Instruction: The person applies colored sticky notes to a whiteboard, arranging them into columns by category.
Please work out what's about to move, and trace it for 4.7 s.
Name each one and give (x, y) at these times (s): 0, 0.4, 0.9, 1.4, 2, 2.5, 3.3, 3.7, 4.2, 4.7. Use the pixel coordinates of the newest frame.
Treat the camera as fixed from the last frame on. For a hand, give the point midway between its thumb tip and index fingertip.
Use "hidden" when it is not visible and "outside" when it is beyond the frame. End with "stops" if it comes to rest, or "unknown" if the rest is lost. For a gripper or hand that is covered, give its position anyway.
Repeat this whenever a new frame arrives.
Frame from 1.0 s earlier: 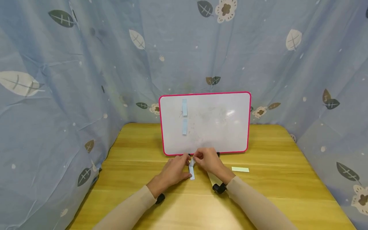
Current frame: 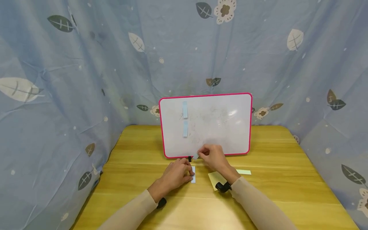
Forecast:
light blue sticky note strip: (195, 157) (196, 150) (196, 146) (194, 144) (188, 146) stops
left hand: (191, 179) (191, 179) (191, 175) (185, 155) (171, 133) (173, 128) (176, 128) (177, 127) (178, 127) (177, 130)
right hand: (196, 154) (195, 152) (195, 150) (193, 151) (186, 153) stops

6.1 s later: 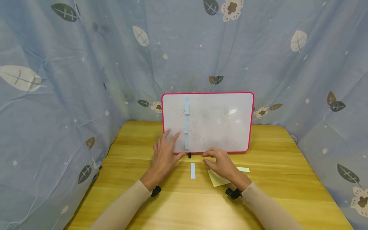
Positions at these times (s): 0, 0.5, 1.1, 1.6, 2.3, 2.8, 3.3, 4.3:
yellow sticky note pad: (219, 178) (218, 177) (210, 174) (206, 173) stops
yellow square sticky note: hidden hidden hidden hidden hidden (205, 170) (204, 168) (206, 162)
left hand: (181, 144) (197, 166) (205, 178) (201, 176) (200, 176) (201, 176) (201, 174) (202, 168)
right hand: (201, 160) (215, 174) (209, 176) (203, 176) (204, 177) (205, 176) (204, 172) (208, 162)

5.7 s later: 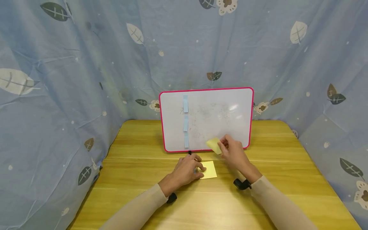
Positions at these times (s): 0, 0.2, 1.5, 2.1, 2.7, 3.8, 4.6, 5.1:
yellow square sticky note: (215, 145) (217, 140) (207, 107) (204, 102) stops
left hand: (203, 175) (203, 175) (190, 107) (192, 91) stops
right hand: (217, 144) (219, 140) (207, 112) (202, 107) (201, 106) (193, 110) (206, 106) (209, 107)

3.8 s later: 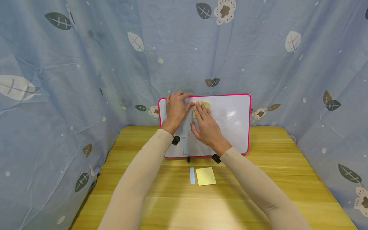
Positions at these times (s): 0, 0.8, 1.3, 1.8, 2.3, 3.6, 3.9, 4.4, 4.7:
left hand: (193, 98) (192, 98) (191, 99) (191, 114) (194, 141) (201, 180) stops
right hand: (192, 115) (205, 112) (207, 112) (208, 119) (208, 129) (211, 153) (210, 157) (207, 164) (206, 167)

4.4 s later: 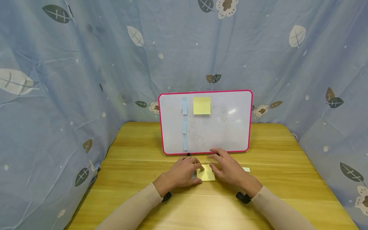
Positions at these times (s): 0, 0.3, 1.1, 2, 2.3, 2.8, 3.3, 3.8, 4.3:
yellow square sticky note: hidden hidden (204, 170) (204, 169) (204, 168) (205, 166) (206, 165) (208, 162) (214, 159)
right hand: (207, 161) (206, 164) (204, 173) (203, 173) (204, 171) (206, 167) (207, 166) (211, 161) (217, 159)

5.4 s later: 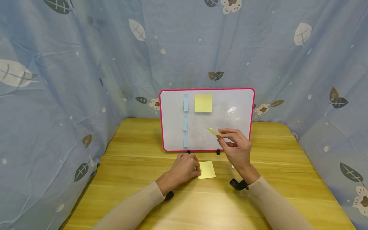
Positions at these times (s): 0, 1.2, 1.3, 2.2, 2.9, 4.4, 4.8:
yellow square sticky note: (214, 132) (210, 123) (210, 123) (206, 121) (204, 120) (202, 123) (202, 123)
left hand: (198, 175) (199, 150) (198, 142) (192, 96) (193, 100) stops
right hand: (217, 137) (208, 129) (208, 129) (202, 127) (199, 125) (198, 129) (196, 128)

